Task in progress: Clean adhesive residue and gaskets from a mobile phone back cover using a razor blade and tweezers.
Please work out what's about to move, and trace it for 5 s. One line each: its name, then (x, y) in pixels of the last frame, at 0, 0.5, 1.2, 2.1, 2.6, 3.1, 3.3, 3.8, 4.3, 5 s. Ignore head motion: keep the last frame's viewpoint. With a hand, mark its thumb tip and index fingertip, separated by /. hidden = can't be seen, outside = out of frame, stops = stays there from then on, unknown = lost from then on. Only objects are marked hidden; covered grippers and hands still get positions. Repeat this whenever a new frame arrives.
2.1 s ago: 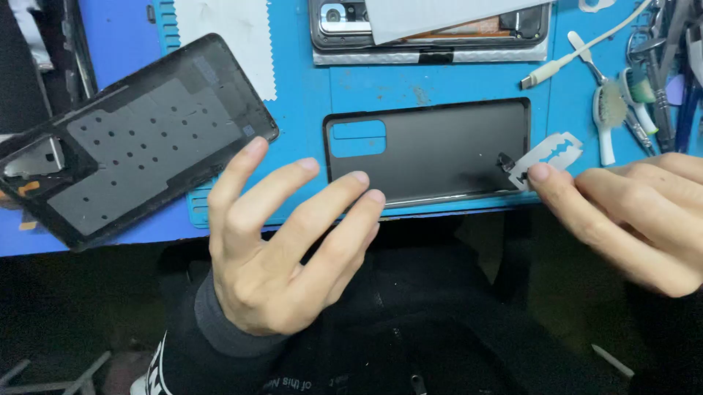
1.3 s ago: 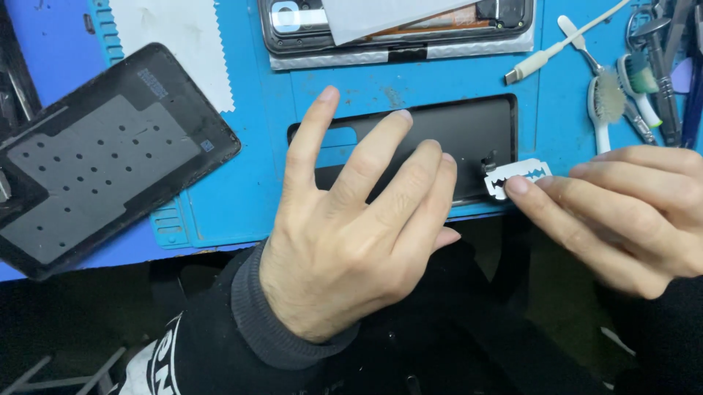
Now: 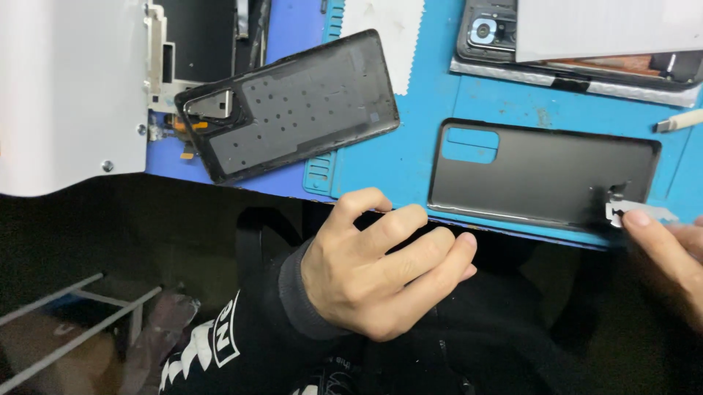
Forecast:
double-edge razor blade: (640, 215) (645, 219) (628, 222) (608, 220) (614, 233) (636, 246) (645, 250) (629, 250) (629, 254) (624, 258)
black phone back cover with dotted gray pad: (288, 108) (288, 108) (288, 108) (288, 108) (308, 124) (561, 181) (588, 182) (564, 166) (594, 176) (587, 182)
small black adhesive gasket: (616, 191) (618, 195) (602, 198) (585, 199) (590, 210) (596, 216) (598, 218) (604, 224) hidden hidden
left hand: (457, 262)/(467, 241) (582, 249)/(607, 204) (572, 242)/(596, 192) (329, 182)/(314, 58) (300, 181)/(297, 52) (512, 245)/(590, 120) (533, 253)/(625, 135) (503, 228)/(577, 121) (535, 244)/(620, 134) (535, 257)/(604, 142)
right hand: (646, 233)/(642, 247) (646, 235)/(627, 227) (639, 240)/(618, 230) (637, 253)/(603, 229) (635, 268)/(606, 235) (637, 267)/(617, 258) (629, 275)/(626, 262) (624, 270)/(634, 263) (606, 286)/(613, 280) (601, 282)/(617, 275)

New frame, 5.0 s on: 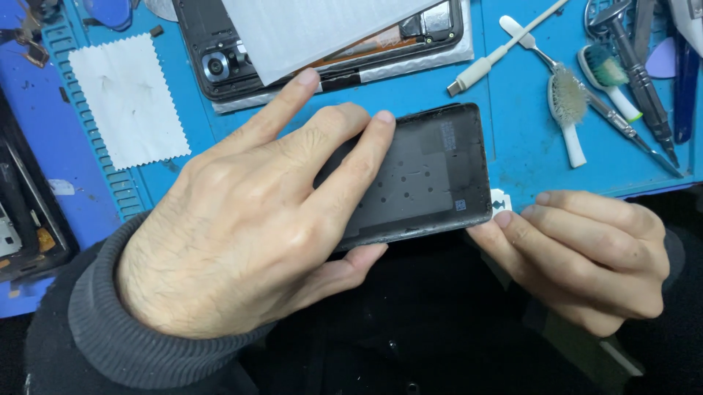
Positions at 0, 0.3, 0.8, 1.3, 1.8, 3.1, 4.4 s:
double-edge razor blade: (499, 203) (504, 201) (489, 200) (507, 198) (482, 195) (478, 189) (475, 180)
black phone back cover with dotted gray pad: (365, 183) (366, 183) (329, 178) (374, 182) (225, 216) (97, 222) (97, 222)
small black adhesive gasket: hidden hidden hidden hidden (457, 174) (451, 169) (446, 164)
left hand: (373, 260)/(384, 114) (370, 263)/(385, 114) (335, 253)/(342, 101) (365, 263)/(389, 118) (229, 283)/(204, 156) (383, 257)/(387, 211) (401, 233)/(405, 201)
right hand: (484, 234)/(492, 228) (486, 235)/(493, 230) (492, 233)/(476, 232) (490, 232)/(497, 219) (493, 222)/(474, 220) (496, 212)/(468, 212) (503, 205)/(464, 209)

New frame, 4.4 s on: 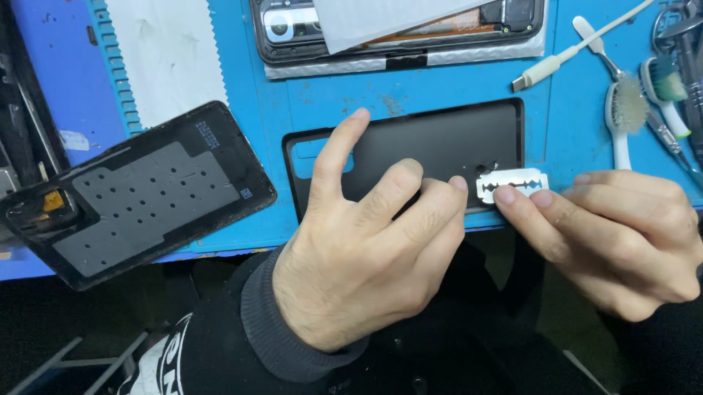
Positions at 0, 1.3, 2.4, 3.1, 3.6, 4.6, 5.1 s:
double-edge razor blade: (512, 184) (513, 182) (509, 180) (514, 172) (493, 172) (496, 169) (511, 188)
small black adhesive gasket: (484, 168) (484, 165) hidden hidden (466, 152) (464, 142) (465, 143)
left hand: (451, 226)/(455, 196) (453, 221)/(449, 203) (474, 226)/(483, 185) (495, 210)/(478, 200) (436, 200)/(447, 170) (444, 188)/(465, 142) (437, 186)/(465, 143)
right hand: (536, 210)/(503, 210) (536, 211)/(503, 209) (534, 215)/(504, 195) (533, 192)/(501, 189) (511, 185)/(489, 180) (506, 193)/(484, 184) (529, 211)/(506, 208)

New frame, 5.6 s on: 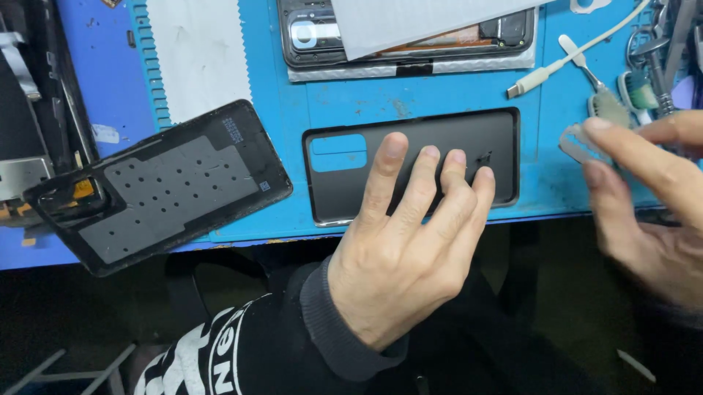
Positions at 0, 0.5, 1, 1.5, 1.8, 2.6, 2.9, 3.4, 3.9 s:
small black adhesive gasket: (483, 159) (486, 155) (493, 160) (487, 144) (485, 141) (488, 141) (487, 139) (499, 151) (499, 151)
left hand: (463, 219)/(483, 169) (462, 210)/(471, 163) (462, 205)/(460, 163) (469, 206)/(465, 165) (467, 212)/(470, 162) (472, 210)/(476, 161) (466, 196)/(472, 159) (475, 212)/(489, 164) (472, 253)/(485, 137)
right hand: (597, 183)/(587, 139) (506, 166)/(495, 137) (521, 168)/(496, 152) (502, 156)/(498, 136) (491, 157)/(492, 127) (551, 164)/(574, 104) (543, 159)/(562, 119) (584, 138)/(609, 74) (525, 186)/(502, 151)

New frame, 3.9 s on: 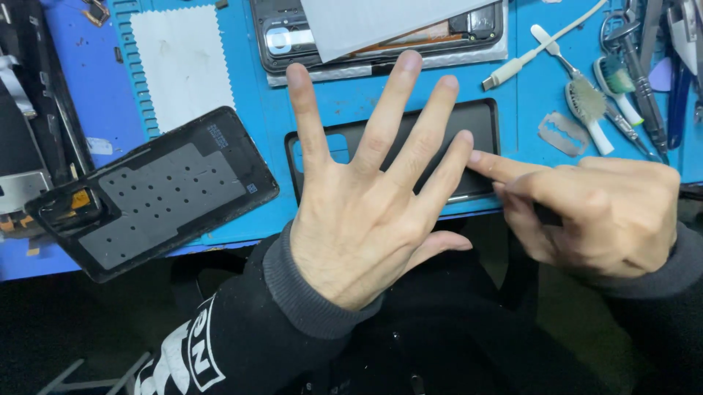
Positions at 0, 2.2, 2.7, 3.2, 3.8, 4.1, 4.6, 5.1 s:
black phone back cover with dotted gray pad: (154, 193) (139, 213) (134, 246) (68, 328) (352, 164) (283, 259) (301, 244) (311, 262)
left hand: (460, 252)/(466, 139) (211, 303)/(164, 284) (189, 274)/outside (145, 320)/outside outside/(107, 213) (134, 291)/(326, 164) (165, 301)/(318, 106) (148, 320)/(323, 110)

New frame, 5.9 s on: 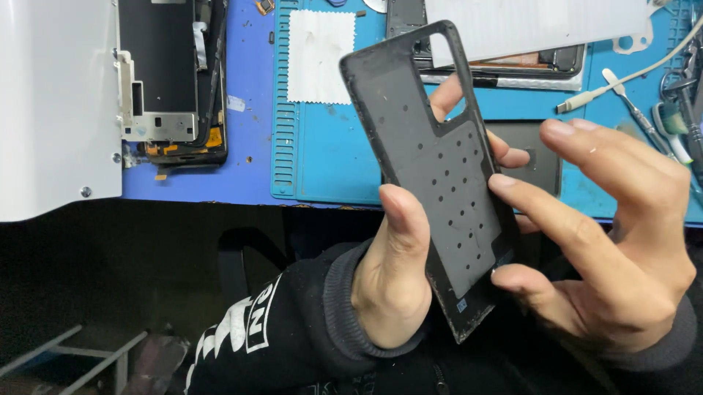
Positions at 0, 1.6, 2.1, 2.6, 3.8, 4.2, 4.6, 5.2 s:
black phone back cover with dotted gray pad: (434, 181) (444, 240) (448, 227) (486, 240) (465, 239) (467, 245) (471, 249) (470, 257)
left hand: (375, 197)/(443, 94) outside/(426, 165) (470, 393)/(430, 160) (521, 384)/(466, 181) (496, 342)/(444, 148) (509, 345)/(441, 152) (523, 380)/(465, 183) outside/(456, 193)
right hand: (480, 272)/(508, 181) (637, 162)/(638, 152) unknown

